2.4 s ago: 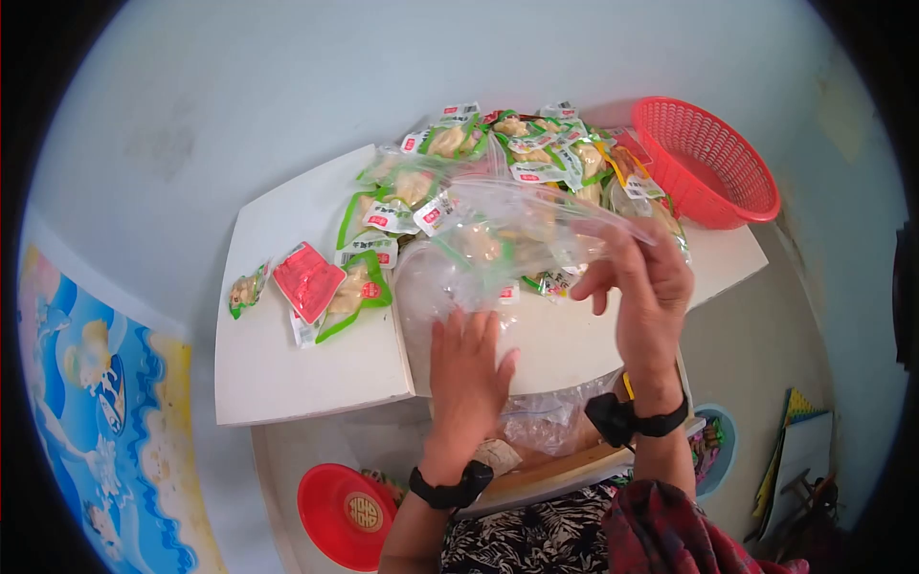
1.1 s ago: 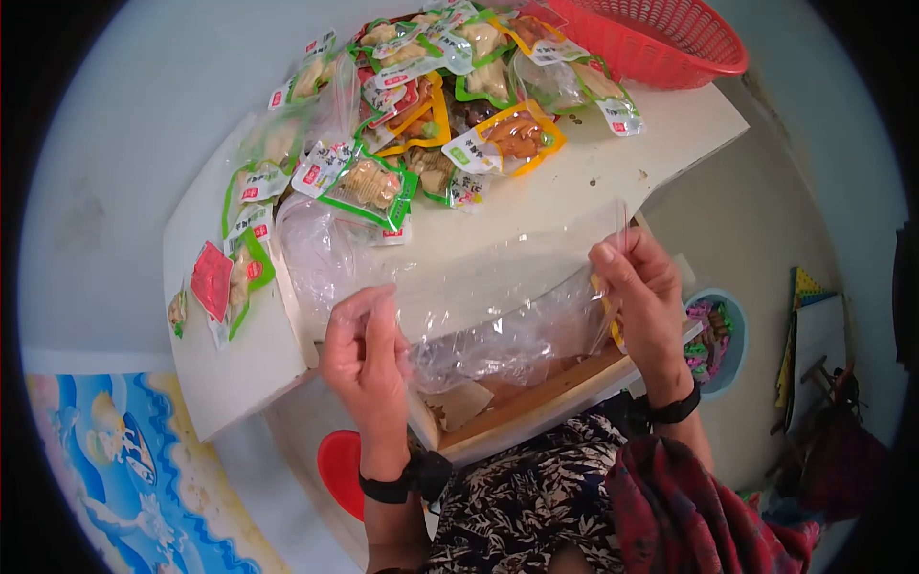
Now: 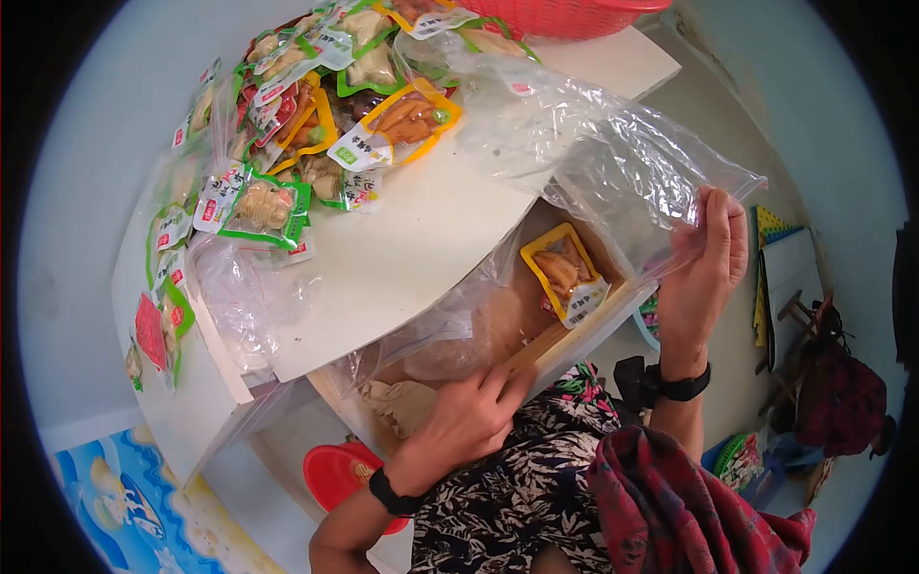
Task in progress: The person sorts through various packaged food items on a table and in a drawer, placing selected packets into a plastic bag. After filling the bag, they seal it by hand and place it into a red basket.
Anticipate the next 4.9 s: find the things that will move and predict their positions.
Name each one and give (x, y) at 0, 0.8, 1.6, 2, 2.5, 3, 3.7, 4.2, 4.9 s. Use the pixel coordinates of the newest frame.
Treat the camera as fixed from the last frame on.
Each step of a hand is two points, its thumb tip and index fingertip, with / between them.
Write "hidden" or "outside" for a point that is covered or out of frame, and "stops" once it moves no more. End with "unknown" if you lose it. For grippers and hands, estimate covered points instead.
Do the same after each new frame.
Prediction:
clear zip plastic bag: (610, 158) (608, 166) (617, 173) (549, 178) (363, 283) (338, 318) (378, 325) (342, 286) (329, 279)
yellow-edged snack packet: (564, 273) (531, 244) (585, 279) (192, 159) stops
wooden drawer with white front: (481, 337) (450, 334) stops
left hand: (504, 414)/(528, 369) (540, 325)/(518, 273) (526, 430)/(542, 321) (258, 299)/(163, 247) (289, 338)/(293, 318) (280, 374)/(283, 358) (277, 346)/(288, 328) (286, 385)/(187, 370) (325, 375)/(312, 341)
right hand: (720, 200)/(709, 197) (720, 205)/(710, 202) (731, 221)/(723, 217) (686, 200)/(675, 205) (510, 175)/(495, 184) (438, 235)/(438, 243) (463, 262)/(476, 259) (439, 188)/(437, 192) (457, 249)/(438, 251)

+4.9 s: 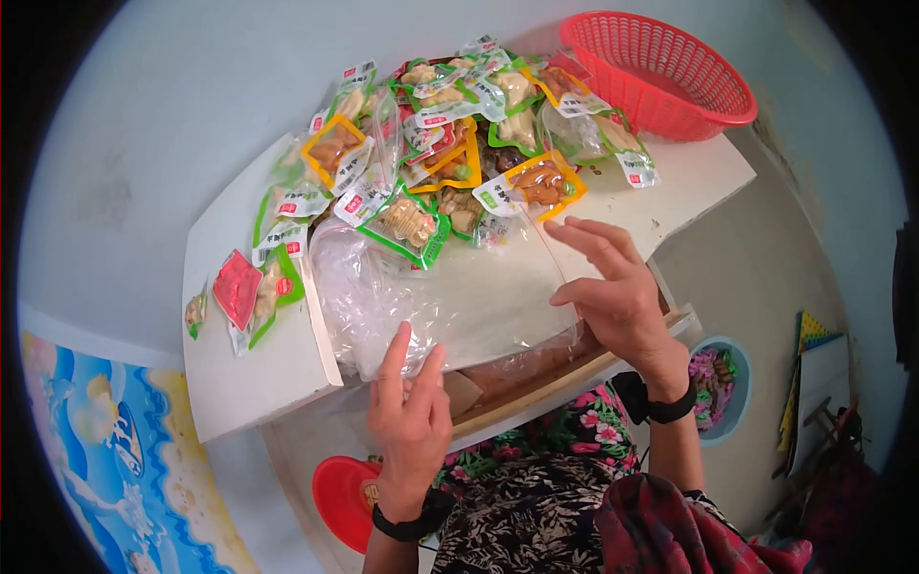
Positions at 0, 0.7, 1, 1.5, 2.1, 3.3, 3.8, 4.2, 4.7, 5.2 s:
clear zip plastic bag: (467, 298) (447, 300) (435, 298) (432, 300) (414, 309) (427, 317) (470, 303) (476, 323) (477, 302) (512, 311)
yellow-edged snack packet: (533, 188) (533, 188) (533, 188) (533, 188) (533, 188) (605, 252) (595, 280) (510, 310) (514, 280) (521, 289)
left hand: (428, 381)/(432, 347) (536, 311)/(521, 304) (517, 295)/(519, 301) (504, 298)/(516, 298) (486, 314)/(488, 315) (508, 322)/(503, 319) (572, 318)/(566, 309) (579, 305)/(575, 293) (590, 309)/(587, 283) (509, 248)/(484, 205)
right hand: (578, 301)/(568, 299) (553, 314)/(563, 261) (521, 333)/(532, 271) (522, 327)/(535, 277) (545, 244)/(548, 219) (652, 230)/(646, 226) (630, 281)/(633, 270) (584, 308)/(583, 312) (577, 286)/(574, 274) (555, 294)/(565, 277)

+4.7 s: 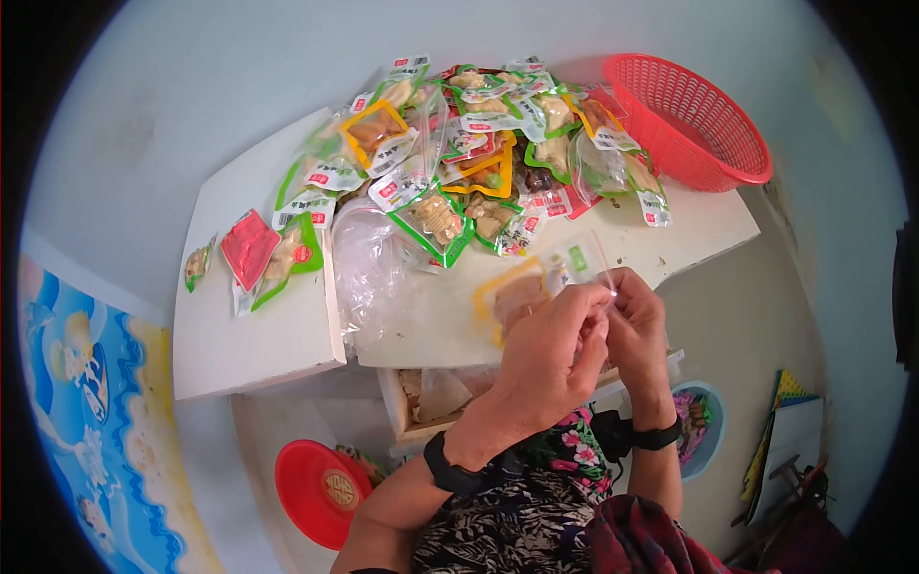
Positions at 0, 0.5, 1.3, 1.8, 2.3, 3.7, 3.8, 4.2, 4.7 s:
clear zip plastic bag: (495, 304) (522, 320) (520, 331) (540, 335) (513, 303) (500, 309) (493, 316) (496, 318) (505, 324)
yellow-edged snack packet: (531, 290) (535, 300) (517, 337) (490, 327) (520, 322) (505, 314) (501, 319) stops
left hand: (603, 325)/(604, 301) (534, 258)/(518, 215) (554, 254)/(551, 213) (579, 247)/(577, 231) (458, 267)/(435, 227) (487, 328)/(476, 297) (487, 328)/(475, 297) (484, 331)/(475, 303) (486, 332)/(477, 306)
right hand: (588, 305)/(587, 293) (565, 310)/(576, 296) (572, 324)/(564, 310) (566, 330)/(553, 318) (614, 296)/(592, 290) (421, 199)/(402, 180) (400, 183)/(369, 155) (386, 160)/(355, 136) (419, 99)/(417, 99)

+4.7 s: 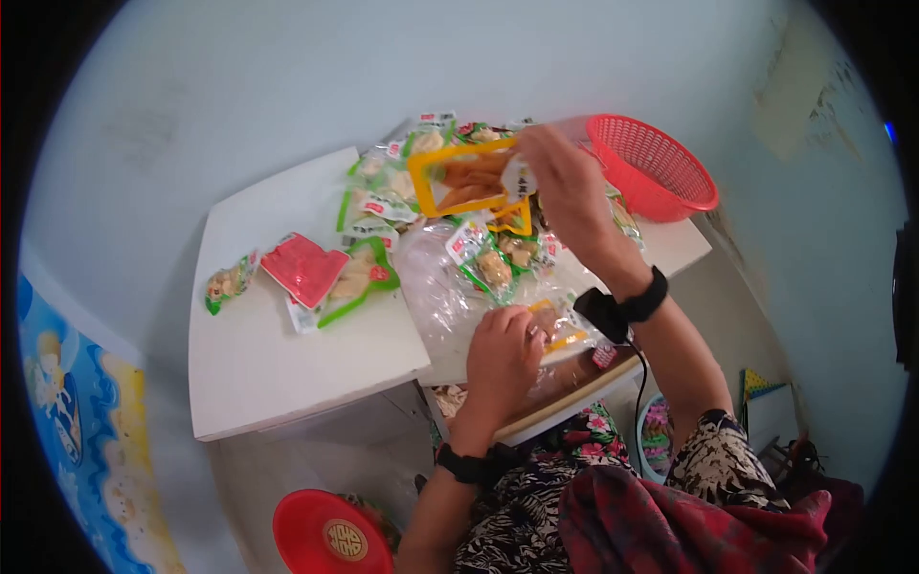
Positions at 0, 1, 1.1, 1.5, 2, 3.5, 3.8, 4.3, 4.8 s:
clear zip plastic bag: (553, 327) (574, 316) (581, 310) (578, 305) (557, 311) (563, 318) (566, 315) (564, 322) (552, 318)
yellow-edged snack packet: (471, 177) (636, 292) (630, 288) (632, 295) (658, 301) (556, 302) (558, 299) (558, 304) (549, 300)
yellow-edged snack packet: (554, 326) (588, 324) (596, 322) (582, 323) (573, 323) (577, 336) (575, 336) (577, 348) (569, 347)
left hand: (537, 337)/(529, 316) (557, 332)/(569, 301) (579, 332)/(588, 299) (653, 335)/(640, 305) (616, 323)/(610, 322) (573, 363)/(572, 333) (577, 359)/(566, 320) (561, 362)/(576, 340) (557, 366)/(577, 334)
right hand: (531, 150)/(522, 150) (662, 299)/(662, 284) (655, 305)/(661, 284) (661, 305)/(660, 297) (678, 307)/(672, 300) (616, 303)/(608, 288) (616, 305)/(607, 287) (604, 310)/(610, 288) (598, 303)/(608, 286)

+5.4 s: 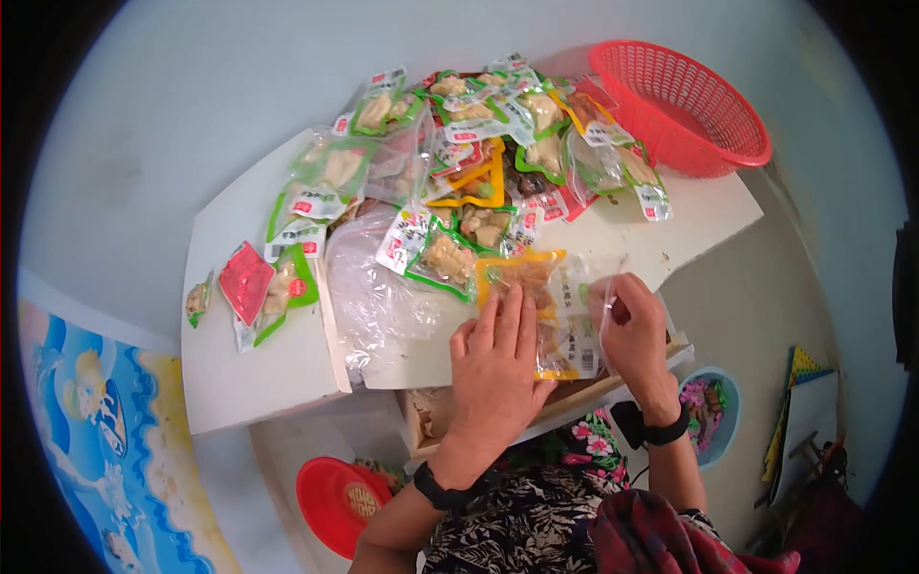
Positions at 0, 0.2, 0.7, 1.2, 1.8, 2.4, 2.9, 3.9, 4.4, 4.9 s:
yellow-edged snack packet: (549, 349) (547, 349) (531, 350) (531, 350) (531, 350) (531, 350) (531, 350) (497, 351) hidden hidden
yellow-edged snack packet: hidden hidden (475, 172) (481, 163) (455, 150) (671, 292) (717, 339) (575, 339) (546, 345) (528, 353)
left hand: (544, 382)/(529, 302) (542, 383)/(527, 306) (505, 282)/(496, 227) (475, 223)/(467, 194) (444, 159)/(432, 133) (615, 350)/(599, 281) (596, 370)/(592, 334) (634, 361)/(641, 338) (486, 358)/(441, 307) (514, 382)/(491, 325)
right hand: (597, 300)/(605, 297) (627, 301)/(626, 292) (679, 306)/(674, 290) (690, 328)/(687, 316) (683, 340)/(680, 328) (676, 362)/(672, 324) (722, 351)/(717, 340) (610, 333)/(597, 324) (594, 348)/(596, 343) (573, 359)/(582, 373)

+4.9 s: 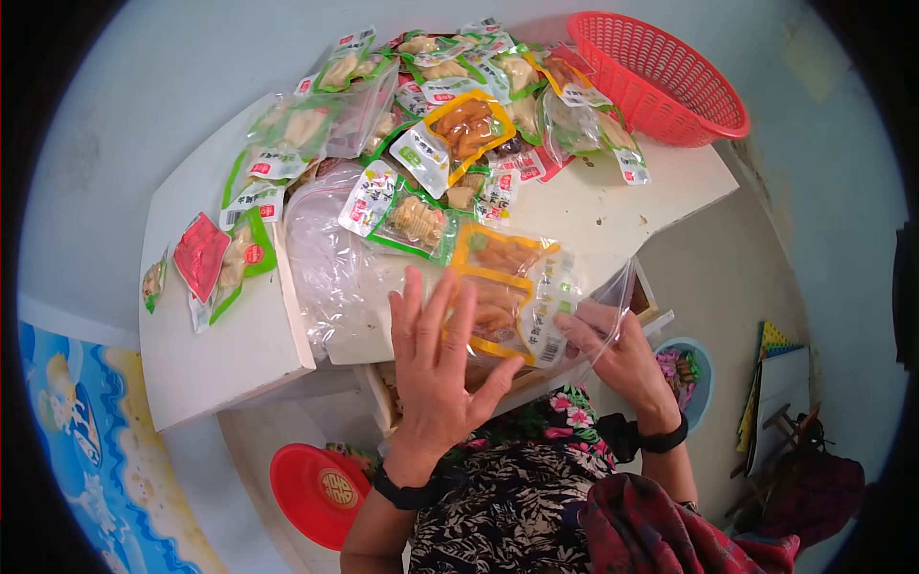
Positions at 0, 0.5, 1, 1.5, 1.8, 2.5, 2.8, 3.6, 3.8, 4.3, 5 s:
clear zip plastic bag: (510, 298) (504, 290) (488, 283) (484, 283) (495, 285) (530, 275) (511, 275) (503, 269) (506, 278) (521, 281) (514, 291)
yellow-edged snack packet: (510, 254) (503, 245) (499, 243) (499, 243) (499, 243) (499, 243) (499, 243) (486, 245) (483, 242) hidden hidden
yellow-edged snack packet: (510, 316) (499, 300) (487, 293) (483, 294) (493, 293) (539, 297) (519, 304) (460, 291) (470, 294) (517, 307) (500, 318)
yellow-edged snack packet: (454, 141) (454, 141) (454, 139) (510, 122) (637, 182) (642, 300) (607, 303) (566, 291) (532, 263) (511, 261) (506, 266)
left hand: (495, 349)/(469, 285) (472, 339)/(487, 284) (479, 335)/(481, 280) (478, 335)/(481, 280) (487, 343)/(475, 275) (587, 343)/(544, 257) (568, 315)/(518, 245) (560, 299)/(567, 284) (604, 313)/(613, 298) (545, 337)/(525, 268) (490, 347)/(472, 261)
right hand: (557, 322)/(566, 337) (599, 277)/(607, 296) (469, 176)/(439, 143) (484, 155)/(471, 146) (662, 180)/(666, 188) (692, 312)/(694, 307) (663, 311)/(664, 300) (616, 317)/(620, 275) (575, 310)/(571, 279) (562, 294)/(560, 240) (546, 343)/(565, 270)

